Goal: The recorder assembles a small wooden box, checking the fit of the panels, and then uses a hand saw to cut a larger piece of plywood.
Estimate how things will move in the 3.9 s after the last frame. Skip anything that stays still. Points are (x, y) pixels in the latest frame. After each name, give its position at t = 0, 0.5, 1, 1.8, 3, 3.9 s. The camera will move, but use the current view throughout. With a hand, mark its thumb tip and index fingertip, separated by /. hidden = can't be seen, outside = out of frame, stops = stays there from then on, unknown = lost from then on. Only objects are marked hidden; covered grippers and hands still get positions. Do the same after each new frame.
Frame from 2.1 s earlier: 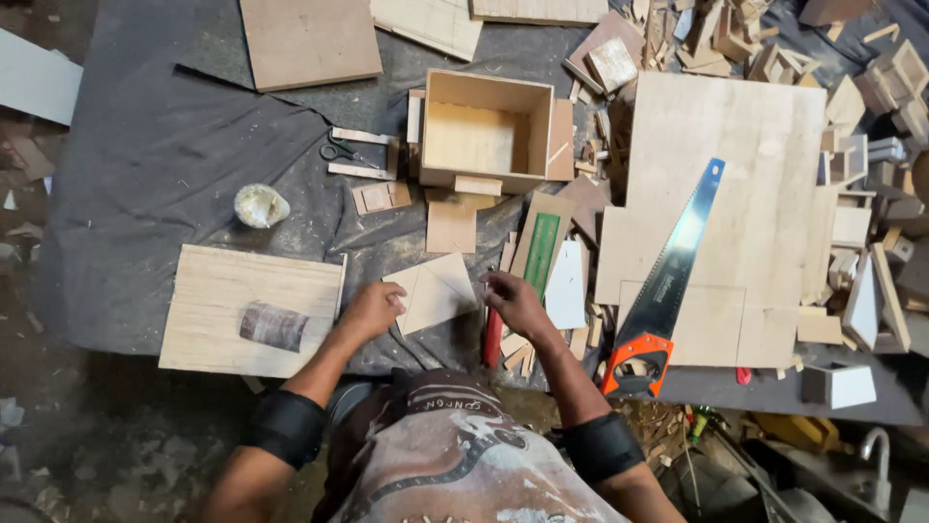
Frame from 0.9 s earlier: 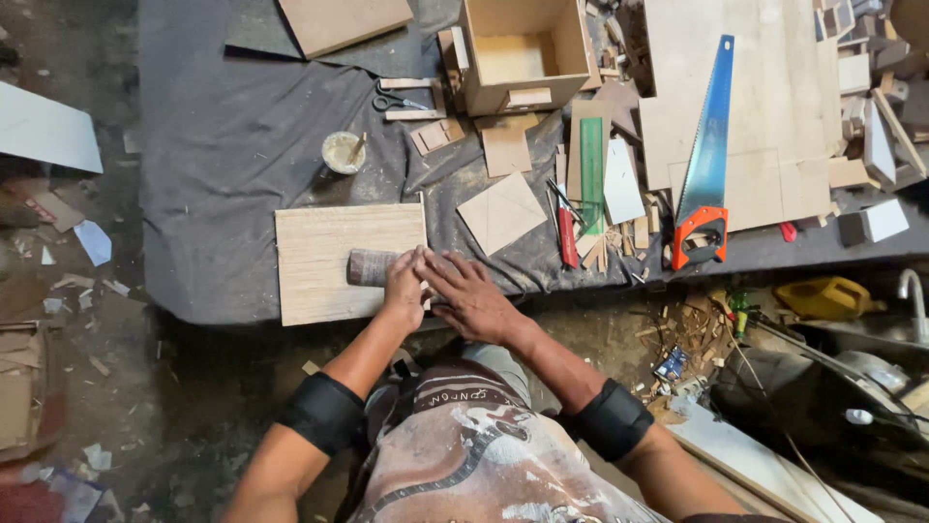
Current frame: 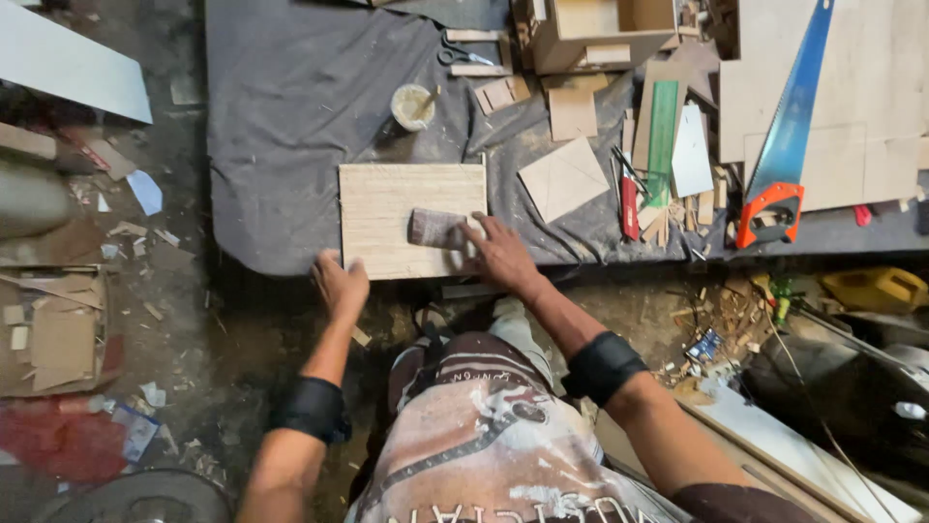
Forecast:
sanding block with grey and blue faces: (437, 230) (523, 199) (622, 186) (615, 182) stops
white plastic glue cup: (411, 109) (411, 109) (411, 109) (387, 77) (377, 47) (377, 47)
hand saw with orange handle: (785, 138) (785, 138) (785, 138) (785, 138) (795, 131) (841, 121)
large notched plywood sheet with pencil lines: (823, 90) (823, 90) (823, 90) (823, 90) (823, 90) (862, 48)
left hand: (356, 261)/(333, 254) (374, 221)/(345, 200) (452, 144)/(408, 78) (398, 95)/(361, 47) (700, 132)/(684, 142) (752, 101)/(736, 104)
right hand: (471, 261)/(462, 222) (534, 223)/(538, 183) (623, 224)/(636, 181) (667, 276)/(690, 251) (786, 221)/(791, 227) (840, 212)/(858, 204)

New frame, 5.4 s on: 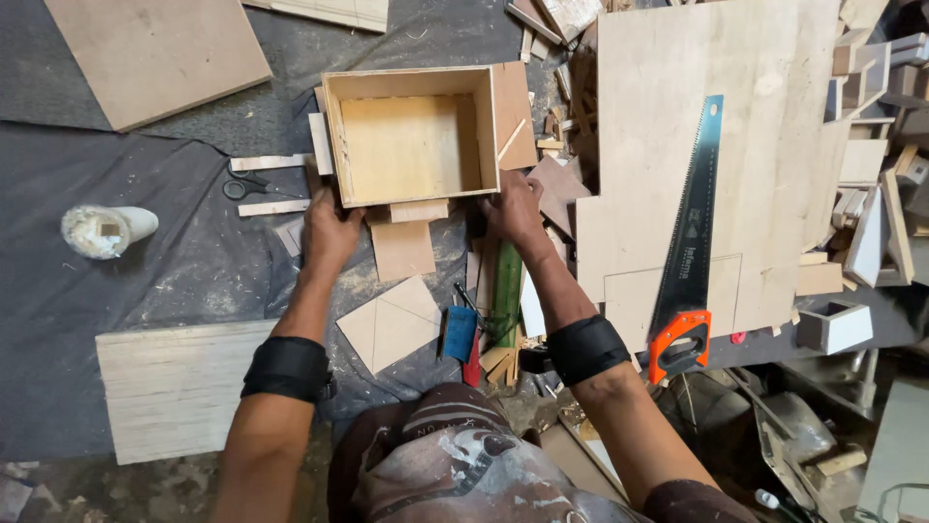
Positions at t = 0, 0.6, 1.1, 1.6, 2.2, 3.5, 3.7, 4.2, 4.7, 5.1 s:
left hand: (363, 208)/(351, 189) (360, 202)/(350, 188) (362, 200)/(352, 191) (365, 206)/(356, 190) (349, 199)/(344, 170) (345, 181)/(340, 133) (344, 187)/(342, 141) (343, 185)/(341, 143) (341, 188)/(332, 122) (319, 175)/(310, 122)
right hand: (481, 204)/(481, 176) (482, 188)/(481, 181) (485, 193)/(485, 177) (490, 197)/(487, 180) (505, 139)/(501, 121) (512, 134)/(514, 100) (507, 136)/(510, 101) (507, 135)/(508, 102) (508, 136)/(508, 107) (516, 108)/(512, 94)

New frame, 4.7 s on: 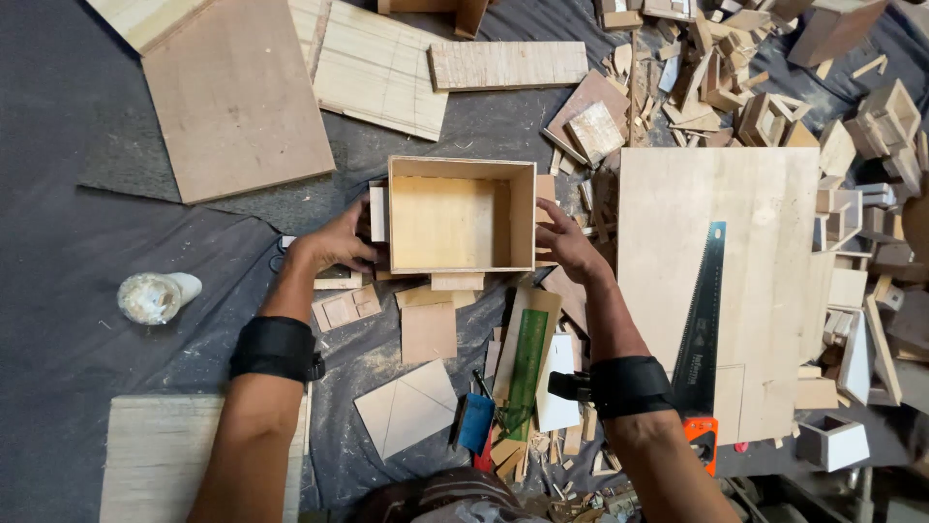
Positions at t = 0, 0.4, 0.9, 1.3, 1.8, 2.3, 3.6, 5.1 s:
left hand: (376, 259)/(373, 201) (357, 246)/(354, 199) (443, 167)/(430, 134) (445, 174)/(437, 148) (445, 173)/(435, 143) (442, 168)/(427, 130) (353, 216)/(328, 191) (502, 436)/(506, 419)
right hand: (532, 225)/(531, 201) (540, 203)/(534, 190) (541, 174)/(541, 166) (538, 171)/(535, 164) (529, 151)/(537, 160) (548, 154)/(535, 167) (589, 214)/(593, 197) (518, 456)/(502, 436)

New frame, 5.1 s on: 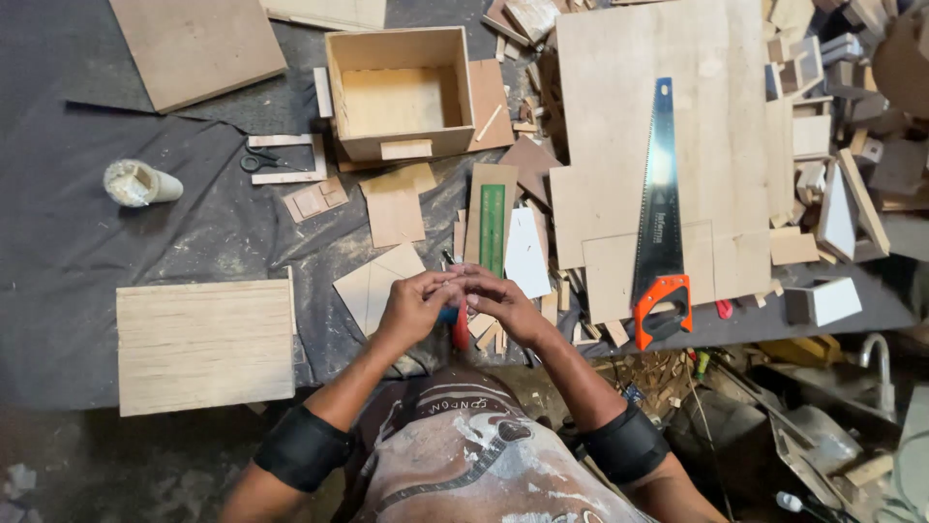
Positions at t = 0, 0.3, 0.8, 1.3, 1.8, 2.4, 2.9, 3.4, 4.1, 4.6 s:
left hand: (453, 288)/(458, 276) (445, 301)/(442, 294) (324, 250)/(323, 254) (329, 170)/(336, 159) (337, 173)/(345, 165) (328, 163)/(334, 157) (339, 155)/(326, 144) (343, 156)/(320, 115) (338, 157)/(334, 103) (342, 154)/(337, 97)
right hand: (468, 301)/(453, 286) (458, 309)/(446, 294) (506, 142)/(515, 147) (472, 132)/(466, 128) (468, 132)/(463, 126) (467, 84)/(460, 95) (476, 90)/(466, 112) (480, 90)/(472, 109) (480, 99)/(471, 116) (475, 86)/(464, 110)

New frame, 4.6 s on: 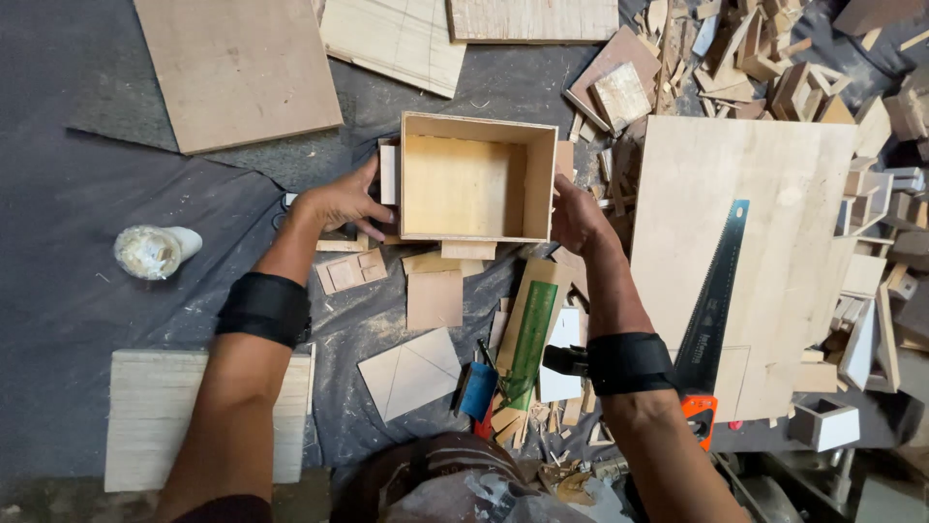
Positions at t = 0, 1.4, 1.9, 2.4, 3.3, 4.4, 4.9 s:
left hand: (392, 220)/(392, 145) (402, 240)/(409, 217) (401, 245)/(409, 214) (337, 285)/(335, 275) (534, 468)/(539, 450) (309, 469)/(316, 477) (212, 438)/(212, 433)
right hand: (555, 168)/(531, 178) (554, 171)/(533, 167) (574, 153)/(560, 137) (589, 195)/(592, 201) (547, 460)/(532, 447) (410, 492)/(403, 463) (587, 418)/(592, 413)

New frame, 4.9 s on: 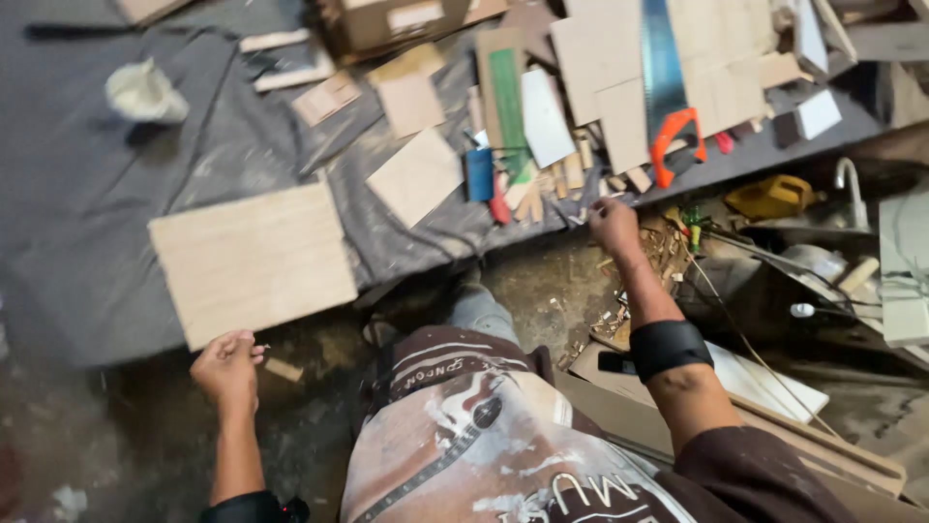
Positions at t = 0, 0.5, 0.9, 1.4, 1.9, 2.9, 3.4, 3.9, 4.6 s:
white plastic glue cup: (144, 94) (144, 94) (144, 94) (144, 94) (144, 94) (144, 94) (172, 148) (434, 112) outside
hand saw with orange handle: (665, 73) (665, 73) (644, 96) (677, 95) (747, 89) (776, 128) (744, 132) (742, 101) (767, 104)
large notched plywood sheet with pencil lines: (668, 58) (668, 58) (639, 35) (640, 37) outside (694, 56) stops
left hand: (248, 333)/(247, 331) (464, 190)/(455, 169) (570, 82)/(535, 63) (610, 82)/(608, 73) (634, 83)/(627, 70) (227, 158)/(94, 131) (214, 155)/(122, 125) (452, 126)/(414, 85) outside
right hand: (588, 213)/(591, 209) (675, 173)/(714, 159) (657, 183)/(655, 182) (675, 186)/(675, 168) (696, 192)/(697, 173) (705, 189)/(710, 168) (694, 195)/(698, 179) (689, 189)/(697, 176) (703, 198)/(708, 187)

